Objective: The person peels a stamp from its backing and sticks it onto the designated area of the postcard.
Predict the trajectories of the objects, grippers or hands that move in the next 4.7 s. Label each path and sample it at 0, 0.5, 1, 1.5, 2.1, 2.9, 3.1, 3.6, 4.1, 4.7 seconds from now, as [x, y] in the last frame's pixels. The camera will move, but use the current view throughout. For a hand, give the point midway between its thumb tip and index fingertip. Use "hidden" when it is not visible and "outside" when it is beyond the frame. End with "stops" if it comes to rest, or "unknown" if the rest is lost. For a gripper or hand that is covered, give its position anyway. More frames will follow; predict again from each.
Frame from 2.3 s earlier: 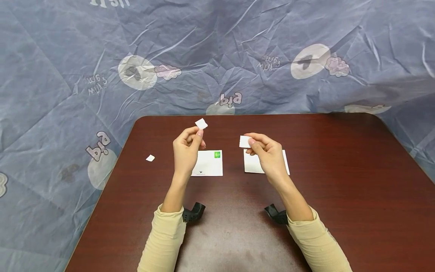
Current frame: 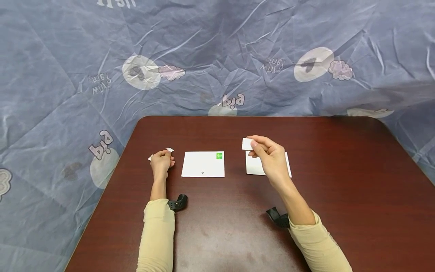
yellow stamp: [248, 144] [248, 144] [248, 144] [246, 144] [240, 143] [240, 147] [241, 149] stops
left hand: [174, 151] [169, 144] [217, 136] [241, 146] [242, 147] [241, 148] [242, 150] [245, 148] [241, 148] [243, 151]
right hand: [254, 140] [254, 140] [255, 140] [253, 141] [248, 146] [247, 146] [247, 147] [249, 150] stops

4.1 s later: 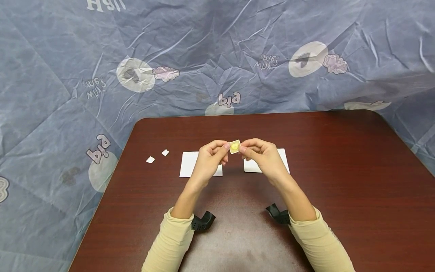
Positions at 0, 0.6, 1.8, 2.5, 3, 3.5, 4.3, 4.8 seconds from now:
yellow stamp: [235, 147] [237, 149] [244, 148] [256, 139] [255, 140] [257, 139] [271, 143] [274, 148]
left hand: [235, 147] [237, 150] [243, 148] [264, 180] [257, 183] unknown
right hand: [245, 148] [245, 150] [252, 146] [263, 138] [263, 139] [266, 138] [279, 142] [282, 146]

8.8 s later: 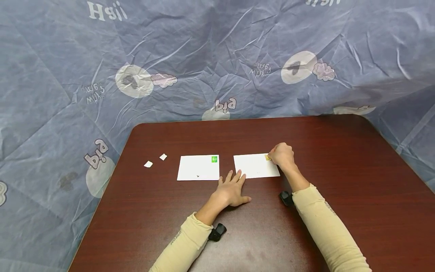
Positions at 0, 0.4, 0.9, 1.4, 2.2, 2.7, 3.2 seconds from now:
right hand: [276, 156] [275, 157] [276, 156] [279, 146] unknown

